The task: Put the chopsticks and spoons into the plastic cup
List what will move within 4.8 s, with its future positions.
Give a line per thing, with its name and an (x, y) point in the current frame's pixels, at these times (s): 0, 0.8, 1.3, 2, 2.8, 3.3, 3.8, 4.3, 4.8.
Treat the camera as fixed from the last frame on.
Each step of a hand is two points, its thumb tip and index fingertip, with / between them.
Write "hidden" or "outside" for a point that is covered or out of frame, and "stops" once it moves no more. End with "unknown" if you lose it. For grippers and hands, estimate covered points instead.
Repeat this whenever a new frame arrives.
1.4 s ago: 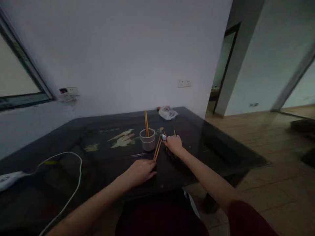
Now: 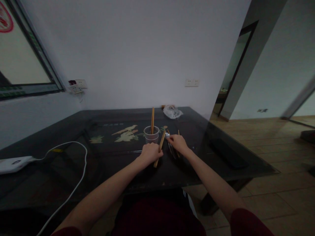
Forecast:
pair of wooden chopsticks: (160, 149) (166, 140) (162, 133) (161, 134) (161, 134) (137, 110) (144, 113) (148, 121) (149, 123)
left hand: (161, 151)/(157, 152) (166, 147)/(161, 148) (161, 136)/(157, 135) (162, 138)/(160, 137) (162, 138)/(162, 138) (141, 114)/(140, 114) (146, 113)/(145, 114) (150, 123)/(149, 124) (150, 125)/(149, 127)
right hand: (167, 138)/(170, 142) (165, 131)/(164, 135) (160, 128)/(159, 132) (160, 133)/(157, 131) (160, 133)/(157, 132) (164, 127)/(163, 124) (151, 145)/(156, 130) stops

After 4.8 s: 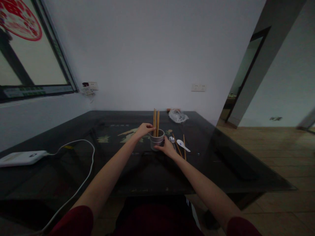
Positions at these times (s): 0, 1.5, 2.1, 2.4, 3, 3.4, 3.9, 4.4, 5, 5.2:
left hand: (156, 128)/(154, 130) (156, 122)/(155, 124) (156, 123)/(155, 124) (156, 123)/(154, 123) (151, 125)/(152, 127) (171, 165)/(171, 167) (172, 167)/(171, 169) (175, 168)/(180, 158) stops
right hand: (155, 147)/(160, 135) (155, 148)/(159, 136) (155, 148)/(159, 135) (155, 148)/(159, 134) (156, 147)/(159, 135) (156, 148)/(159, 137) (163, 143)/(166, 131) (178, 142)/(179, 143) stops

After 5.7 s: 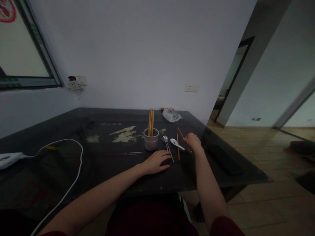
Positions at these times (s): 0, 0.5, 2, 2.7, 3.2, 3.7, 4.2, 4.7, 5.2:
pair of wooden chopsticks: (185, 140) (183, 147) (184, 146) (177, 137) (165, 136) (164, 134) stops
left hand: (169, 167)/(174, 159) (169, 167)/(174, 158) (168, 166)/(173, 157) (168, 161)/(172, 154) (163, 147)/(165, 147) (162, 147)/(163, 145) stops
right hand: (184, 139)/(185, 140) (182, 146)/(183, 147) (181, 146)/(182, 140) (175, 135)/(171, 130) (164, 137)/(160, 130) (163, 136)/(159, 134) (160, 139)/(158, 138) (160, 139)/(159, 137) (161, 137)/(162, 137)

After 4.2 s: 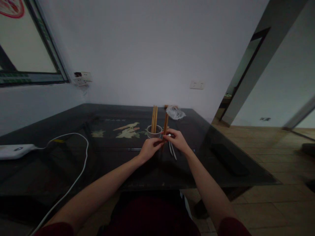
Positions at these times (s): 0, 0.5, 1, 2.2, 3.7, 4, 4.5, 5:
pair of wooden chopsticks: (165, 130) (165, 130) (166, 130) (174, 110) (159, 122) stops
left hand: (163, 144)/(165, 142) (163, 144)/(165, 143) (164, 145)/(165, 143) (158, 141)/(148, 127) (158, 140)/(152, 131) stops
right hand: (163, 136)/(161, 135) (164, 136)/(162, 134) (165, 134)/(165, 134) (176, 107)/(176, 109) (158, 121)/(159, 124) (157, 121)/(158, 124) (156, 121)/(157, 123) (165, 121)/(163, 124)

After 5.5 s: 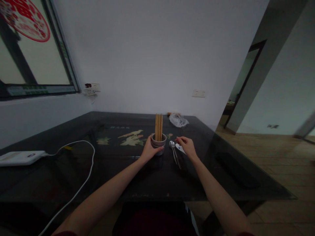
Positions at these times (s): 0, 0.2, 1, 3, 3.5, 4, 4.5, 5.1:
metal spoon: (173, 151) (173, 151) (173, 151) (176, 147) (169, 127) (152, 123) (149, 124) (152, 128)
left hand: (163, 147)/(155, 134) (162, 146)/(152, 132) (177, 157)/(181, 155) (178, 146)/(177, 146) (172, 130)/(169, 130) (154, 123)/(154, 123) (149, 121)/(148, 121) (153, 127)/(152, 129)
right hand: (177, 138)/(175, 141) (178, 138)/(177, 141) (182, 137)/(180, 141) (186, 134)/(183, 139) (178, 135)/(175, 139) (157, 136)/(157, 139) (171, 129)/(168, 131) (160, 142)/(162, 135)

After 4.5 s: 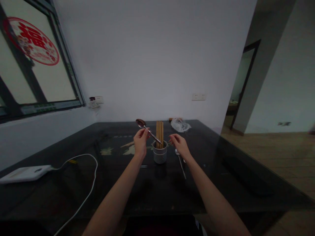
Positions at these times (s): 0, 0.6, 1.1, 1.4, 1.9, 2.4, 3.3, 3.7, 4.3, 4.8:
metal spoon: (149, 132) (153, 136) (153, 137) (154, 138) (154, 139) (155, 140) (154, 141) stops
left hand: (148, 129)/(148, 129) (153, 135)/(153, 137) (154, 136)/(153, 138) (154, 137)/(153, 139) (155, 139)/(154, 138) (154, 138)/(154, 141) (152, 138)/(153, 138) (153, 139)/(153, 140) (152, 137)/(152, 136) (144, 134)/(144, 132)
right hand: (171, 136)/(169, 138) (162, 150)/(164, 142) (164, 149)/(164, 142) (163, 153)/(161, 142) (158, 159)/(159, 143) stops

